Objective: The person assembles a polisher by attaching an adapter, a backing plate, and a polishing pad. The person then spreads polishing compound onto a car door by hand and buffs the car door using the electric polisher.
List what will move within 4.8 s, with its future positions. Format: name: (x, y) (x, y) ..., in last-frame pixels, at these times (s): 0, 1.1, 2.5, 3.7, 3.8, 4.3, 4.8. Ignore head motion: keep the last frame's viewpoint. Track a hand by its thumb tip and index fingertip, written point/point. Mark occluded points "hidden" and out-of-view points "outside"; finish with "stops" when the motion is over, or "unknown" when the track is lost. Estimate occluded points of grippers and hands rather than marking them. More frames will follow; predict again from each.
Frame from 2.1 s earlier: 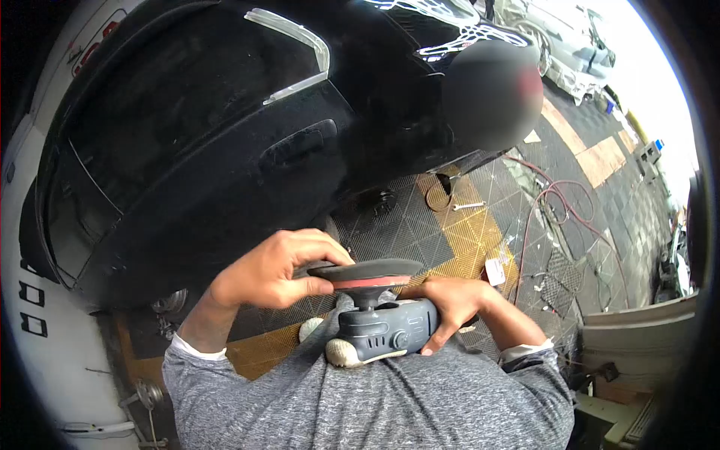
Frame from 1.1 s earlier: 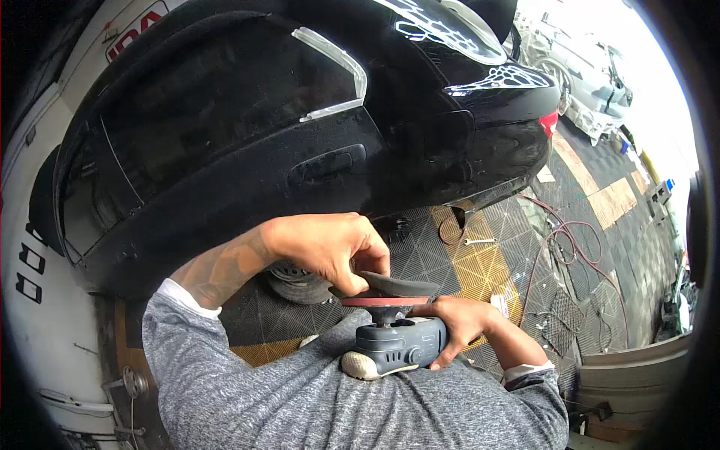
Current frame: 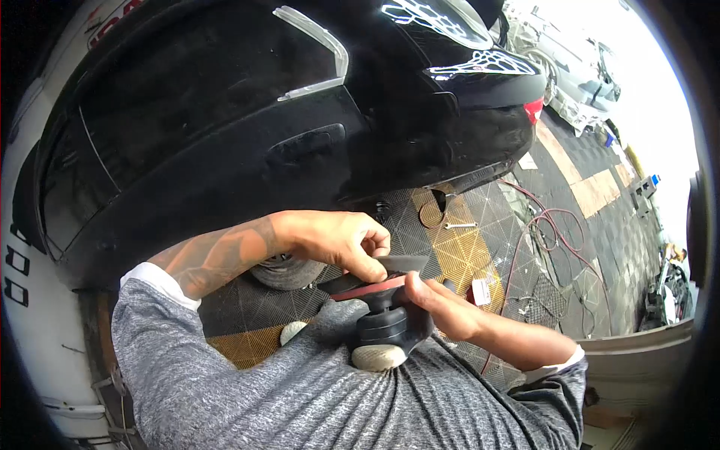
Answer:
gray electric polisher with red backing plate: (388, 326) (402, 333) hidden hidden hidden (379, 271) (452, 335)
dark gray foam pad: (385, 267) (383, 292) hidden outside outside outside hidden
left hand: (378, 281)/(378, 273) (397, 278)/(406, 292) (75, 58)/(65, 65) unknown
right hand: (410, 268)/(375, 300) (410, 288)/(394, 306) (470, 243)/(455, 263) (404, 240)/(393, 236) (407, 244)/(395, 238) (432, 259)/(417, 248) (513, 278)/(462, 282)

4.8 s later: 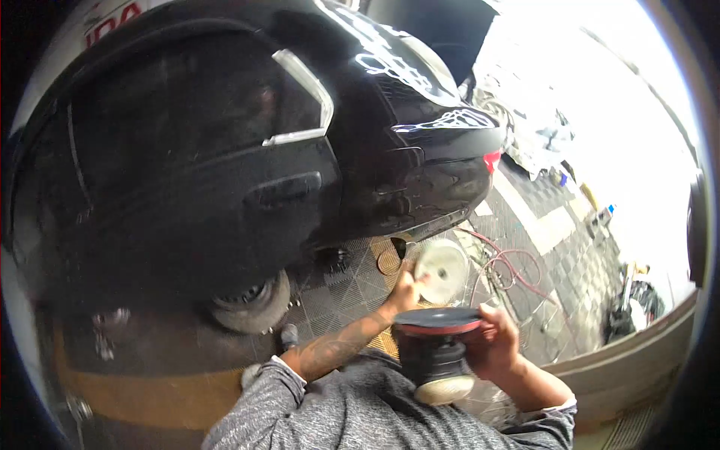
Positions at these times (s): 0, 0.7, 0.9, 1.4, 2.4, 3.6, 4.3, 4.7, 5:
gray electric polisher with red backing plate: (435, 358) outside outside outside outside outside outside outside outside
green and white polishing pad: (441, 271) (398, 380) (341, 401) outside outside outside outside outside outside
left hand: (433, 273)/(429, 261) (374, 385)/(380, 379) (334, 423)/(347, 433) outside outside outside outside outside outside
right hand: (484, 304)/(438, 313) outside outside outside outside unknown

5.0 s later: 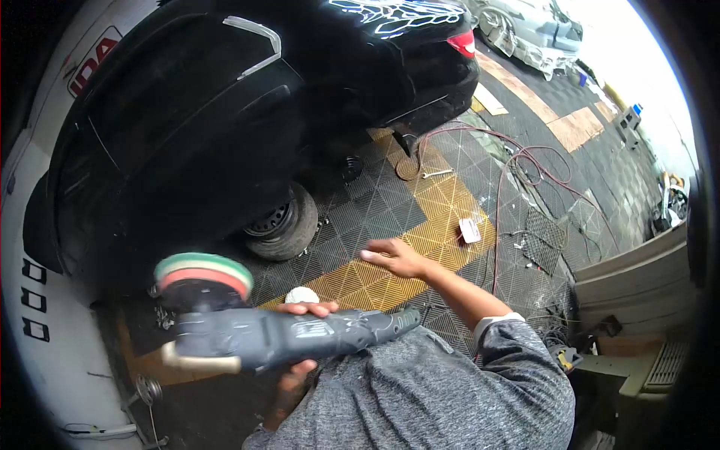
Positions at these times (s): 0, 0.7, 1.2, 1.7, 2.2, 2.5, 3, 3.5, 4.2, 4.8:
gray electric polisher with red backing plate: (276, 335) (193, 245) (257, 177) (399, 179) (393, 258) (388, 262) (381, 265) (381, 261) (326, 209) (179, 212)
green and white polishing pad: (205, 267) (177, 176) (258, 96) (404, 155) (399, 255) (395, 259) (389, 260) (389, 255) (321, 185) (155, 194)
red tub of white polishing compound: (468, 231) (468, 231) (468, 231) (468, 231) (468, 231) (468, 231) (431, 243) (432, 251) (424, 245) (424, 245)
left hand: (318, 365)/(301, 305) (187, 278)/(196, 229) (223, 182)/(262, 139) (402, 183)/(406, 185) (392, 253)/(398, 266) (386, 257)/(394, 270) (378, 261)/(388, 272) (377, 257)/(388, 267) (330, 212)/(341, 207) (191, 215)/(190, 201)
right hand: (362, 256)/(364, 258) (445, 415)/(457, 417) (389, 381)/(391, 389) (466, 250)/(466, 258) (468, 244)/(466, 246) (453, 249)/(452, 249) (420, 249)/(431, 243) (416, 266)/(415, 264) (402, 196)/(392, 198) (222, 141)/(222, 105)

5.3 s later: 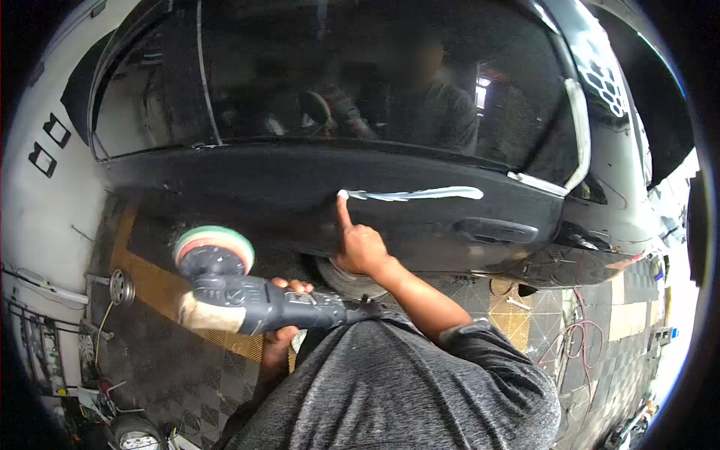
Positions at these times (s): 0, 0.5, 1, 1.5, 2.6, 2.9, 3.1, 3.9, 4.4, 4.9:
gray electric polisher with red backing plate: (268, 306) (234, 261) (352, 247) (471, 259) (405, 254) (340, 246) (397, 259) (371, 252) (402, 249) (276, 226)
green and white polishing pad: (215, 241) (227, 188) (381, 165) (473, 198) (404, 192) (340, 187) (399, 200) (369, 194) (404, 187) (282, 170)
left hand: (299, 332)/(283, 282) (239, 311)/(255, 267) (343, 302)/(380, 263) (463, 302)/(468, 288) (388, 294)/(405, 275) (340, 285)/(366, 258) (377, 297)/(397, 277) (358, 292)/(379, 268) (431, 243)/(447, 214) (257, 191)/(263, 180)
right hand: (340, 251)/(350, 195) (261, 249)/(247, 221) (340, 338)/(372, 311) (416, 314)/(422, 314) (367, 310)/(374, 307) (344, 307)/(357, 295) (361, 313)/(370, 311) (349, 313)/(364, 306) (368, 304)/(378, 302) (297, 292)/(315, 278)

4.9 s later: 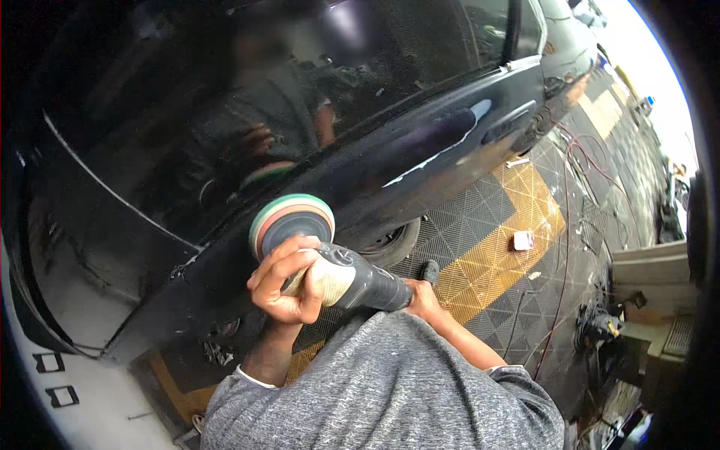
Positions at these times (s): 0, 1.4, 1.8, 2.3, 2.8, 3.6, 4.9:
gray electric polisher with red backing plate: (338, 276) (466, 208) (403, 241) (359, 268) (474, 181) (500, 169) (491, 172)
green and white polishing pad: (290, 218) (434, 149) (372, 186) (320, 213) (440, 121) (467, 112) (450, 113)
left hand: (317, 267)/(315, 251) (510, 170)/(513, 164) (443, 216)/(449, 207) (351, 257)/(357, 243) (506, 134)/(511, 126) (531, 123)/(532, 113) (516, 124)/(512, 110)
right hand: (392, 308)/(393, 283) (441, 278)/(445, 267) (402, 299)/(408, 286) (396, 308)/(398, 284) (483, 247)/(483, 237) (505, 239)/(502, 226) (508, 231)/(501, 217)

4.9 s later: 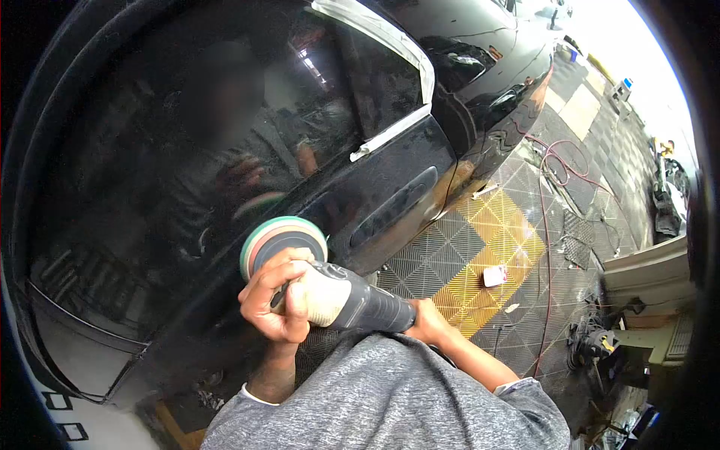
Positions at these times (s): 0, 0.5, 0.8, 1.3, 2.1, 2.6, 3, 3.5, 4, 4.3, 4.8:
gray electric polisher with red backing plate: (335, 297) (378, 271) (401, 256) (479, 202) (476, 200) (481, 188) (464, 203) (456, 210) (471, 202) (453, 215) (465, 209)
green and white polishing pad: (282, 242) (333, 217) (350, 211) (426, 166) (420, 165) (427, 156) (405, 172) (398, 182) (415, 175) (398, 186) (408, 179)
left hand: (296, 287)/(299, 262) (323, 304)/(307, 276) (447, 307)/(435, 269) (507, 239)/(502, 208) (508, 236)/(497, 203) (512, 230)/(506, 200) (507, 237)/(503, 212) (504, 241)/(502, 210) (506, 238)/(492, 203) (495, 249)/(492, 218) (498, 244)/(488, 211)
right hand: (396, 331)/(396, 311) (416, 321)/(420, 309) (458, 290)/(458, 275) (499, 271)/(501, 263) (498, 273)/(497, 265) (508, 269)/(508, 264) (517, 274)/(519, 269) (525, 282)/(528, 275) (497, 279)/(501, 274) (493, 276)/(495, 267) (489, 280)/(489, 268)

